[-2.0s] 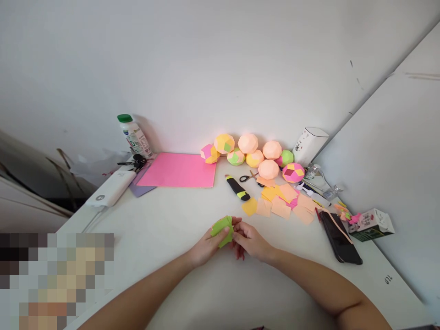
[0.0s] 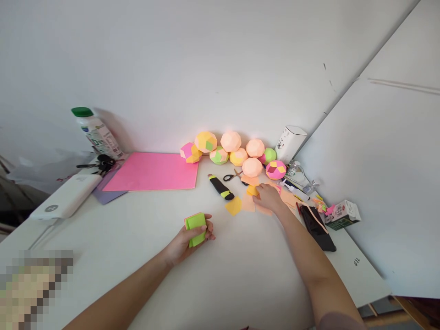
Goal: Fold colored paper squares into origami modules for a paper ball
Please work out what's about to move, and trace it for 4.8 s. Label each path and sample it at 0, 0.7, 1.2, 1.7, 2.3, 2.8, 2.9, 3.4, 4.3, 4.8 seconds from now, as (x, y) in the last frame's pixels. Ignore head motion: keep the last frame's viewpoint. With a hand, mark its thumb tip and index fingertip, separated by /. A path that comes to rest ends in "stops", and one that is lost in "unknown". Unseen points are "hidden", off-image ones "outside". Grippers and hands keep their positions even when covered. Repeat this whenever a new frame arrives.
stack of multicolored paper squares: (196, 229) (197, 228) (196, 228) (199, 232) (200, 249) (201, 232) stops
bunch of yellow paper squares: (252, 191) (250, 189) (252, 186) (236, 195) (207, 245) (200, 227) (201, 226) (197, 225) hidden hidden
single yellow paper square: (234, 206) (234, 206) (234, 206) (234, 206) (234, 206) (232, 208) (230, 208) (220, 220) (217, 225) (217, 224)
left hand: (207, 226)/(211, 218) (207, 223)/(211, 217) (207, 224)/(211, 218) (204, 218)/(215, 222) (213, 245)/(227, 240) (209, 226)/(215, 226) (209, 226)/(215, 224) (206, 225)/(216, 222) (208, 228)/(218, 220) (208, 227)/(218, 218)
right hand: (255, 196)/(257, 193) (253, 196)/(256, 195) (256, 188)/(261, 193) (244, 191)/(245, 196) (218, 228)/(222, 222) (232, 216)/(236, 209) (231, 216)/(234, 212) (220, 215)/(222, 221) (273, 197)/(272, 193) (267, 194)/(270, 189)

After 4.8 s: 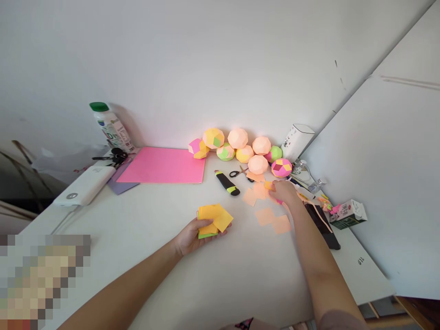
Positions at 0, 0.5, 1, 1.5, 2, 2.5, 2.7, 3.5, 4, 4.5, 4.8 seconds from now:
stack of multicolored paper squares: (209, 223) (208, 222) (208, 222) (209, 222) (211, 227) (212, 229) (211, 232) (208, 245) (206, 227) stops
single yellow paper square: (223, 218) (223, 219) (222, 219) (223, 219) (225, 228) hidden hidden hidden hidden hidden hidden
bunch of yellow paper squares: (269, 186) (272, 180) (269, 190) (262, 191) (215, 215) hidden hidden hidden hidden hidden hidden
left hand: (215, 220)/(224, 213) (215, 219)/(224, 212) (215, 219)/(224, 214) (215, 221)/(225, 215) (216, 220)/(226, 217) (218, 218)/(225, 224) (219, 225)/(227, 225) (226, 245)/(233, 229) (218, 222)/(219, 212) (218, 222)/(223, 215) (218, 222)/(222, 216)
right hand: (272, 191)/(275, 187) (275, 182)/(276, 186) (270, 184)/(270, 185) (262, 184)/(269, 188) (225, 215)/(227, 217) (218, 231)/(215, 210) (213, 259)/(208, 214) (211, 260)/(199, 227) (264, 193)/(264, 194) (259, 198)/(258, 197) (280, 201)/(276, 194)

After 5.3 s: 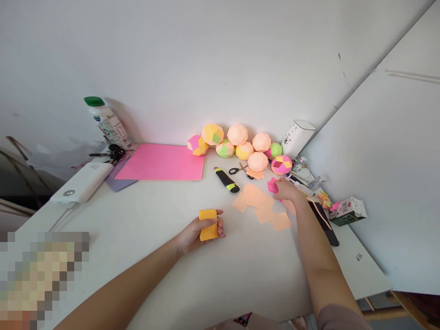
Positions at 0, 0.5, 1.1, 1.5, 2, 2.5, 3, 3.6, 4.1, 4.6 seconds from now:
bunch of pink paper squares: (273, 186) (277, 189) (274, 185) (282, 181) (285, 184) (272, 175) (206, 228) (208, 221) stops
left hand: (218, 219)/(222, 213) (217, 219)/(221, 213) (218, 219)/(222, 213) (218, 219)/(222, 213) (217, 219)/(222, 213) (217, 217)/(222, 212) (219, 218)/(222, 217) (221, 230)/(221, 212) (223, 229)/(224, 212) (222, 226)/(226, 210)
right hand: (278, 197)/(277, 191) (278, 189)/(278, 186) (279, 191)/(275, 185) (286, 185)/(284, 184) (288, 185)/(285, 185) (272, 171)/(270, 171) (223, 211)/(226, 211) (223, 222)/(221, 219) (225, 224)/(220, 212) (225, 225)/(217, 208)

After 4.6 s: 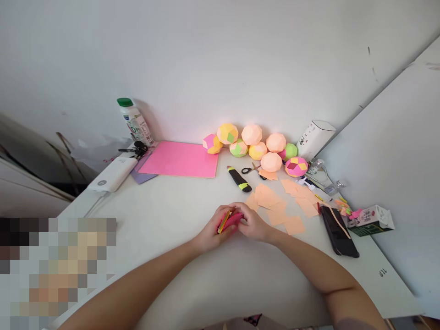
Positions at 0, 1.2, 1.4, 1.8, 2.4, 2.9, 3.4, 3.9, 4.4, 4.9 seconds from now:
stack of multicolored paper squares: (224, 221) (225, 214) (226, 213) (226, 214) (225, 212) (225, 211) (228, 211) (227, 214) (224, 222) (217, 213)
bunch of pink paper squares: (233, 218) (233, 210) (232, 205) (231, 208) (232, 206) (226, 207) (229, 208) hidden hidden hidden
left hand: (235, 224)/(239, 209) (232, 216)/(226, 206) (232, 218)/(229, 208) (231, 217)/(227, 208) (228, 215)/(227, 207) (230, 218)/(228, 207) (225, 215)/(229, 204) (228, 218)/(226, 201) (230, 218)/(237, 214) (224, 212)/(230, 203)
right hand: (237, 224)/(230, 206) (236, 219)/(235, 199) (235, 222)/(235, 198) (237, 217)/(231, 202) (242, 210)/(234, 208) (232, 228)/(229, 201) (235, 217)/(229, 202) (236, 217)/(227, 208) (236, 216)/(229, 210) (287, 196)/(298, 191)

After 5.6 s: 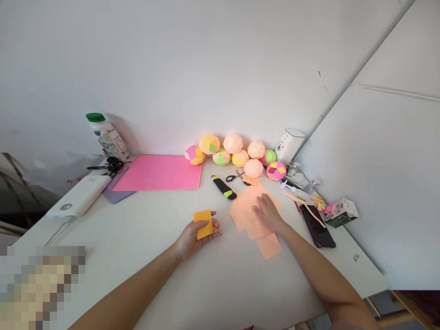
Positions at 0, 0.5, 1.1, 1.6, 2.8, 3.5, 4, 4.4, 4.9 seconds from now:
stack of multicolored paper squares: (203, 224) (203, 223) (204, 223) (204, 223) (211, 240) (212, 253) stops
bunch of peach paper squares: (252, 214) (242, 217) (236, 219) (236, 214) (236, 241) (230, 231) (230, 237) stops
left hand: (211, 221)/(216, 214) (210, 220)/(216, 213) (211, 219)/(216, 213) (211, 219)/(215, 213) (219, 239)/(227, 237) (218, 257)/(231, 258) stops
right hand: (255, 205)/(258, 197) (258, 202)/(253, 196) (241, 229)/(242, 206) (253, 184)/(251, 179) (241, 225)/(239, 208) (233, 214)/(233, 206) (224, 233)/(226, 221) (233, 247)/(228, 234) (230, 250)/(224, 233)

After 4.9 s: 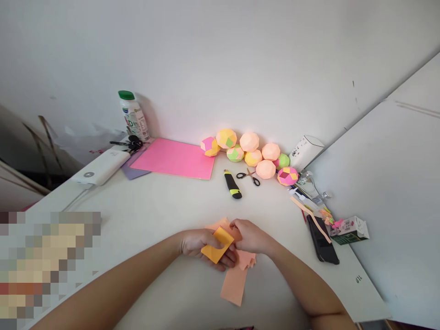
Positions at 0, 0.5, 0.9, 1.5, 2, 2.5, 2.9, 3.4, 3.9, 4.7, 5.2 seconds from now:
stack of multicolored paper squares: (218, 245) (216, 241) (201, 207) (206, 208) (206, 209) (200, 205) (203, 208) (207, 210) stops
bunch of peach paper squares: (233, 236) (238, 239) (246, 196) (237, 216) (234, 216) (225, 217) (227, 212) (229, 214) stops
left hand: (224, 249)/(237, 253) (221, 245)/(232, 245) (212, 207)/(211, 199) (216, 208)/(219, 203) (216, 207)/(219, 204) (209, 202)/(209, 199) (212, 205)/(213, 202) (216, 208)/(216, 205) stops
right hand: (233, 246)/(229, 229) (245, 233)/(233, 223) (257, 204)/(253, 188) (251, 216)/(238, 200) (248, 217)/(240, 200) (236, 221)/(230, 209) (237, 219)/(233, 204) (235, 223)/(236, 208) (237, 222)/(237, 203) (238, 219)/(240, 200) (237, 219)/(236, 203)

